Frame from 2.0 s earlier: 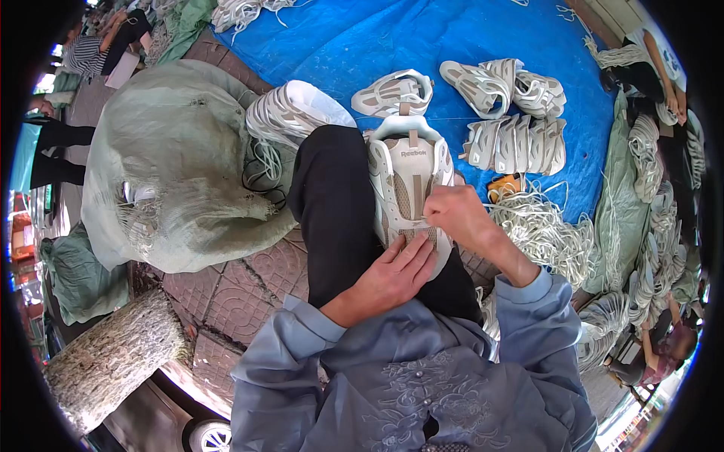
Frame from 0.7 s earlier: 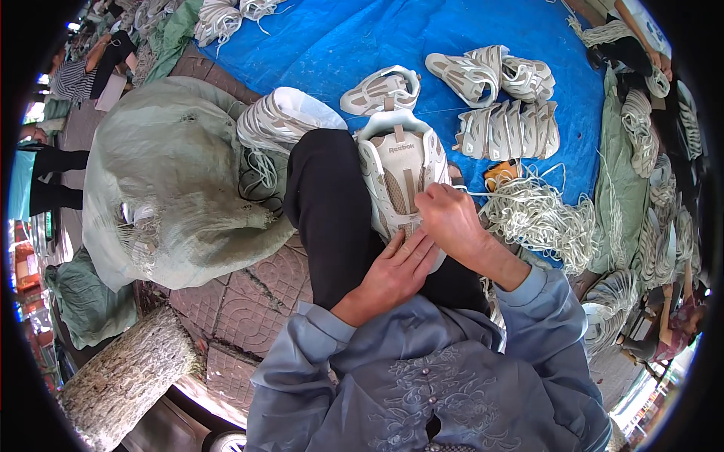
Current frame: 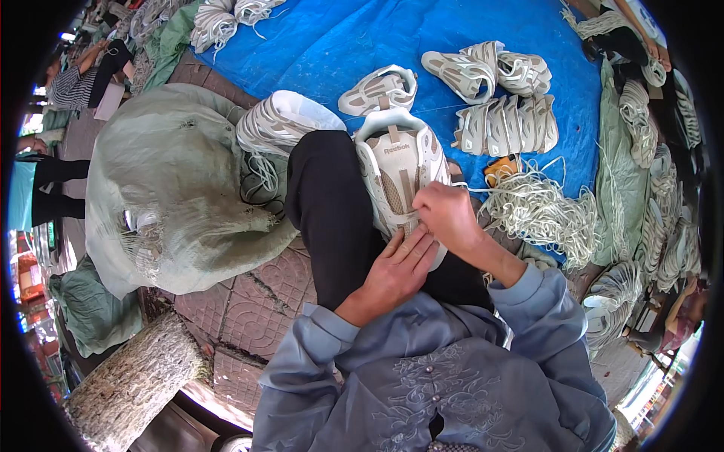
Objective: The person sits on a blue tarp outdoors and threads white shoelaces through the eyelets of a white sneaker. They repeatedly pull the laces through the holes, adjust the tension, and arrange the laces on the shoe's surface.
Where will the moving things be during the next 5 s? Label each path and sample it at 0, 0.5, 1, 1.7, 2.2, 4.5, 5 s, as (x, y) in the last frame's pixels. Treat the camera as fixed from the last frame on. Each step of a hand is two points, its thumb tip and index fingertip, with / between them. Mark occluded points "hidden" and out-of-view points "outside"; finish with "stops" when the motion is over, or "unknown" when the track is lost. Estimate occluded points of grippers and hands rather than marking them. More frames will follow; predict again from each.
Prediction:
white and beige sneaker upper: (402, 183) (401, 182) (404, 174) (412, 165) (400, 186) (409, 174) (409, 174)
white flat shoelace: (405, 219) (415, 209) (420, 201) (422, 199) (421, 206) (405, 182) (449, 285)
left hand: (420, 271)/(434, 244) (395, 218)/(399, 208) (405, 212)/(403, 206) (420, 206)/(405, 203) (329, 186)/(339, 192) unknown
right hand: (422, 209)/(420, 208) (424, 200)/(424, 201) (424, 202)/(427, 197) (432, 201)/(426, 186) (460, 212)/(458, 183) unknown

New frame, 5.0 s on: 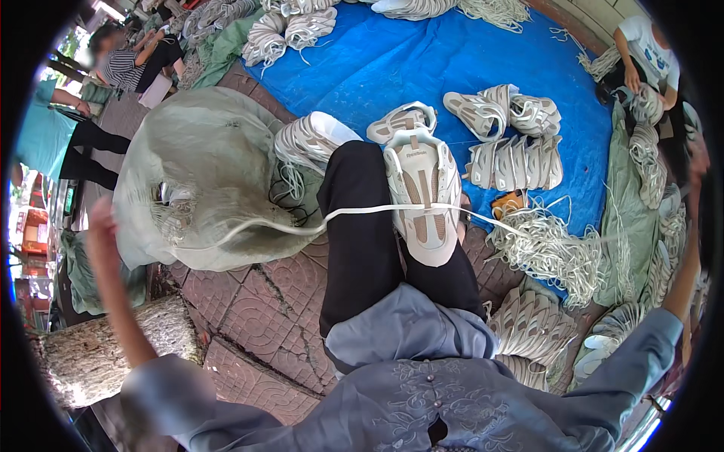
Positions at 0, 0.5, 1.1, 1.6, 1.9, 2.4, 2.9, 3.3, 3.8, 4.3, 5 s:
white and beige sneaker upper: (423, 194) (427, 192) (428, 203) (423, 202) (420, 203) (416, 205) (415, 204) (412, 201) (408, 204) (408, 208) (413, 208)
white flat shoelace: (423, 207) (410, 213) (409, 217) (411, 215) (410, 215) (410, 214) (411, 213) (413, 212) (408, 217) stops
left hand: (102, 217)/(103, 203) (395, 205)/(395, 202) (400, 221)/(401, 218) (403, 218)/(405, 218) (398, 215)/(400, 214) (398, 216)/(398, 213) (402, 215)/(403, 208) (400, 216)/(400, 200) (399, 226)/(393, 214) (391, 225)/(388, 224) (390, 223)/(389, 222)
right hand: (671, 130)/(662, 115) (420, 196)/(417, 195) (414, 201)/(412, 201) (413, 198)/(411, 198) (413, 200)/(409, 199) (414, 202)/(410, 201) (416, 204)/(411, 199) (412, 195)/(413, 190) (407, 200)/(405, 196) (406, 215)/(396, 212) (401, 209)/(398, 207)

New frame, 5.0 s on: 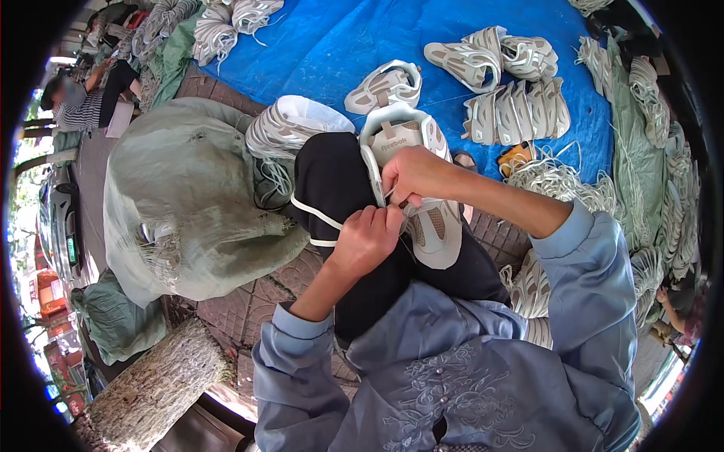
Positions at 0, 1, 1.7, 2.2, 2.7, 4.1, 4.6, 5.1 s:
white and beige sneaker upper: (413, 183) (414, 180) (422, 174) stops
white flat shoelace: (408, 209) (418, 203) (422, 204) (417, 209) (421, 209) stops
left hand: (390, 220)/(388, 222) (394, 213)/(394, 195) (368, 176)/(377, 177) (422, 193)/(424, 193) (428, 194)/(430, 191) (434, 186)/(425, 191) (440, 183)/(438, 185) (433, 185)/(436, 192)
right hand: (400, 202)/(395, 199) (415, 169)/(411, 170) (425, 195)/(414, 175) (427, 198)/(412, 156) (432, 197)/(419, 154) (447, 200)/(453, 200) (445, 198)/(449, 196) (441, 199)/(445, 189)

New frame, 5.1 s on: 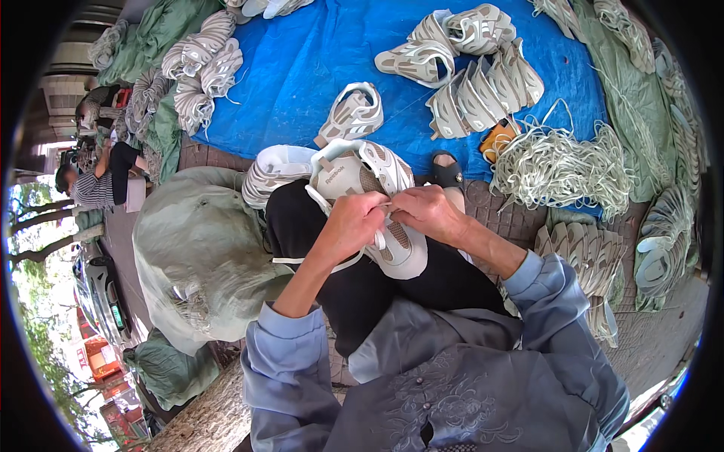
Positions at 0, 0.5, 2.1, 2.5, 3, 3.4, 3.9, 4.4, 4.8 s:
white and beige sneaker upper: (373, 201) (369, 205) (312, 220) (309, 213) (327, 220) (302, 226) (311, 221) (331, 208) (331, 212)
white flat shoelace: (381, 234) (386, 217) (370, 228) (373, 216) (333, 238) (339, 219) (366, 225) (391, 230) (369, 234)
left hand: (379, 210)/(389, 213) (378, 213)/(385, 218) (347, 202)/(350, 188) (358, 193)/(376, 189) (135, 150)/(155, 157) (99, 109)/(111, 97) (415, 278)/(419, 251) (410, 297)/(413, 281) (372, 250)/(366, 238)
right hand: (397, 218)/(396, 208) (400, 213)/(399, 197) (375, 210)/(375, 202) (357, 185)/(355, 175) (369, 210)/(353, 185) (340, 205)/(331, 205) (315, 153)/(321, 161) outside (330, 21)/(327, 35)

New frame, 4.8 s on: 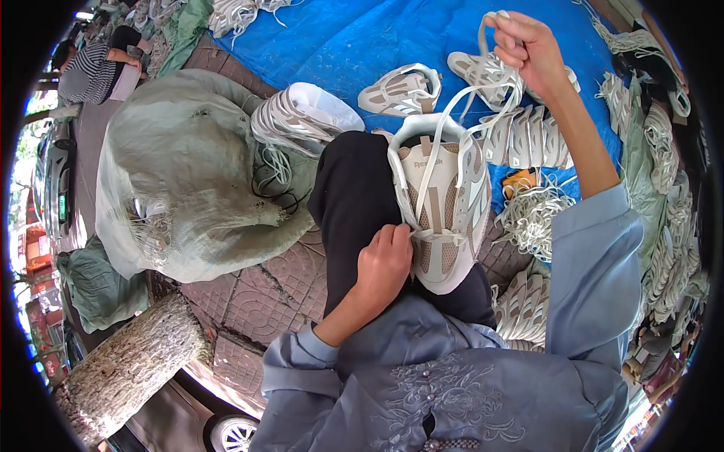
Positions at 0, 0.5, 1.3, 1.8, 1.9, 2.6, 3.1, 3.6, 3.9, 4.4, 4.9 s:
white and beige sneaker upper: (440, 201) (449, 217) (467, 225) (467, 225) (467, 225) (434, 208) (433, 206) (435, 205) (433, 204) (440, 213) (433, 203)
white flat shoelace: (428, 229) (429, 234) (427, 229) (458, 238) (443, 237) (427, 229) (428, 228) (432, 225) stops
left hand: (404, 242)/(406, 228) (406, 239)/(406, 221) (388, 240)/(387, 224) (510, 112)/(509, 131) (439, 71)/(459, 96) (376, 79)/(397, 92) (380, 79)/(400, 93) (375, 75)/(394, 89) (366, 77)/(379, 91) (456, 53)/(458, 76) (469, 293)/(472, 270)
right hand: (501, 16)/(484, 22) (504, 42)/(488, 47) outside outside (478, 31)/(477, 34) (454, 235)/(458, 232) (462, 233)/(466, 231) (471, 219)/(466, 213) (463, 220)/(466, 216) (427, 174)/(404, 138) (411, 141)/(412, 153)

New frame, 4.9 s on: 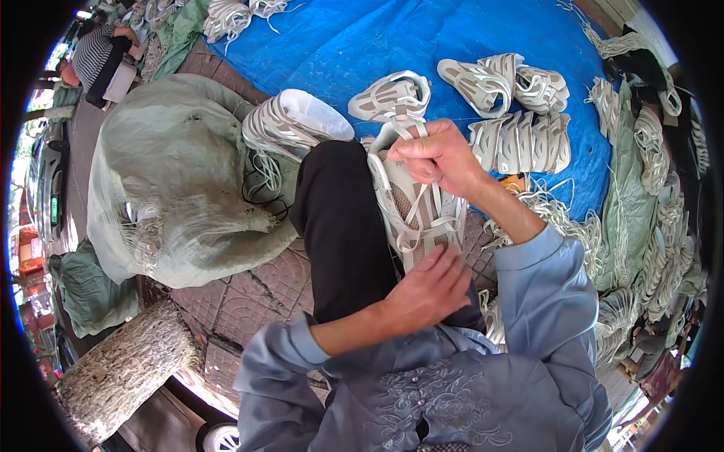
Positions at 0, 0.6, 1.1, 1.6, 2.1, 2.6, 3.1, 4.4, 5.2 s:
white flat shoelace: (422, 229) (415, 222) (432, 227) (420, 230) (422, 228) (425, 225) (428, 225) (424, 219) (413, 210)
left hand: (459, 297)/(461, 273) (405, 264)/(418, 249) (403, 238)/(410, 224) (397, 234)/(407, 217) (402, 220)/(401, 219) (399, 229)/(396, 222) (431, 275)/(440, 256) (403, 115)/(417, 123) (202, 165)/(196, 141)
right hand: (399, 146)/(400, 158) (420, 32)/(396, 48) (395, 127)/(391, 136) (402, 130)/(396, 137) (408, 123)/(400, 130) (443, 40)/(426, 57) (403, 28)/(414, 52) outside (436, 214)/(437, 210)

